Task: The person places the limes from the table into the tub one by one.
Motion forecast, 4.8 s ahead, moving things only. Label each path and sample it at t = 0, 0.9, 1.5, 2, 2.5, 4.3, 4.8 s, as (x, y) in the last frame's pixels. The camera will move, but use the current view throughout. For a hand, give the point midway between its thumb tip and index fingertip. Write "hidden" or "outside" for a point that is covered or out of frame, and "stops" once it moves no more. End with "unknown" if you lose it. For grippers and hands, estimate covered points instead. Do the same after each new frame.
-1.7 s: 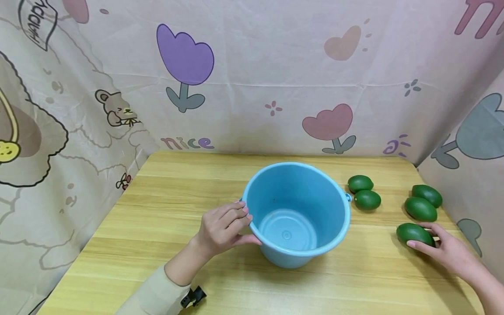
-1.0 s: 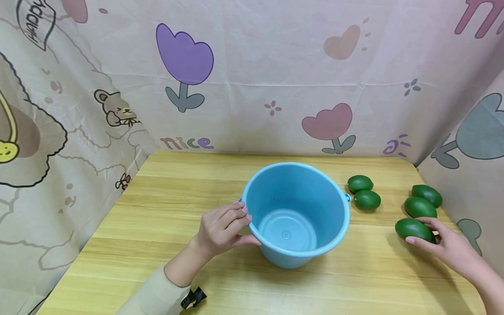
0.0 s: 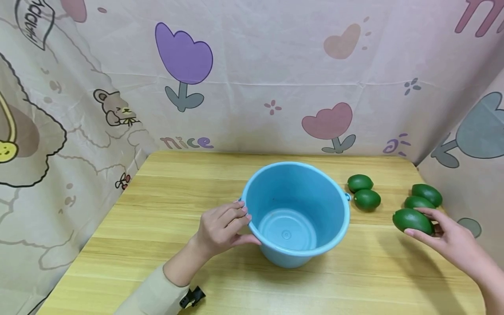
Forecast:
green lime: (413, 222) (401, 212) (396, 208) (392, 198) (389, 193) (327, 200) (315, 202)
right hand: (411, 224) (403, 213) (396, 208) (392, 199) (386, 195) (320, 202) (309, 204)

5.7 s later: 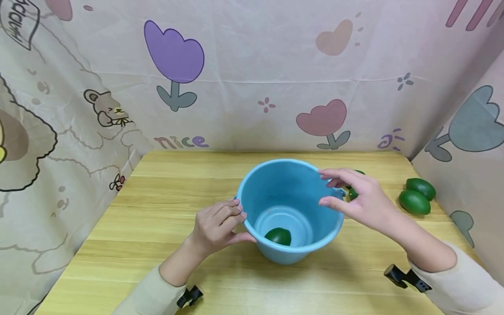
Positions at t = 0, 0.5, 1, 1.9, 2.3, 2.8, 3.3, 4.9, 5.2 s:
right hand: (316, 191) (324, 185) (331, 178) (339, 173) (342, 174) (343, 176) (343, 178) (348, 187) (349, 188)

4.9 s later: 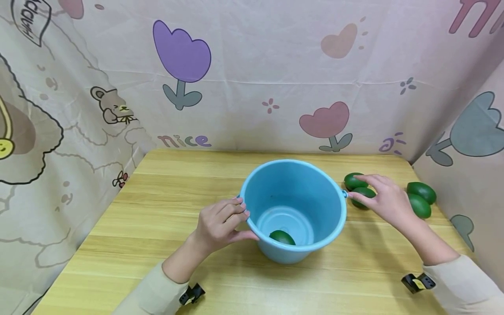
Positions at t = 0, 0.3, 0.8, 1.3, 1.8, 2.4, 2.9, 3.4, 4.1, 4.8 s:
right hand: (350, 188) (351, 189) (352, 190) (353, 190) (355, 190) (356, 192) (356, 192) (358, 194) (356, 195) (357, 198)

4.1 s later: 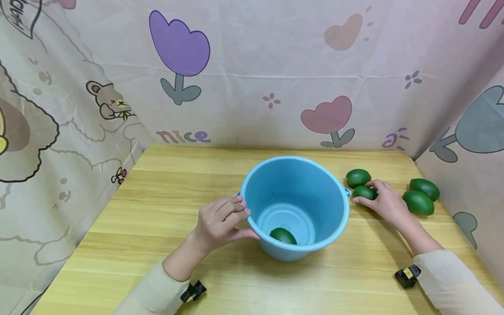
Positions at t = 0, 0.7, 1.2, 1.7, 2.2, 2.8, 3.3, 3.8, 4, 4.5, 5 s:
green lime: (365, 194) (364, 196) (364, 199) (364, 200) (365, 200) (365, 198) (370, 198) (376, 196) (378, 195) (382, 194) (386, 190)
right hand: (359, 193) (359, 195) (358, 198) (358, 200) (358, 200) (359, 199) (365, 198) (371, 195) (373, 194) (377, 194) (382, 190)

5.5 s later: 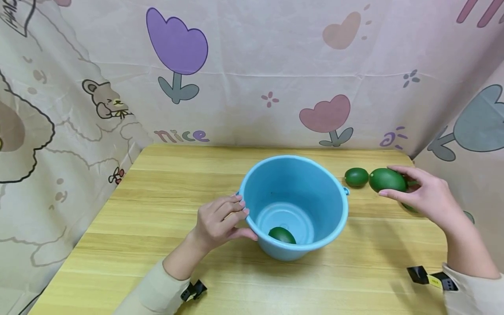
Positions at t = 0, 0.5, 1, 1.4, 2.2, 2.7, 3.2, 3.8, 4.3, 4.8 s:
green lime: (387, 181) (385, 181) (383, 180) (380, 180) (373, 186) (363, 188) (349, 189) (339, 188) (332, 187) (306, 225)
right hand: (383, 183) (381, 183) (378, 182) (375, 182) (368, 189) (359, 193) (345, 195) (334, 194) (326, 192) (326, 191)

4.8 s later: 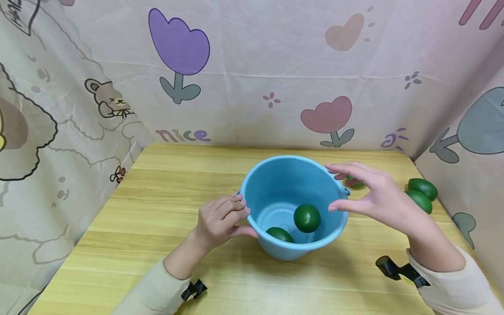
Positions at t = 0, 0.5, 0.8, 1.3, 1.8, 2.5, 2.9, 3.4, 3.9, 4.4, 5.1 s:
right hand: (327, 192) (332, 188) (336, 183) (340, 174) (341, 165) (347, 158) (348, 155) (351, 152) (352, 151) stops

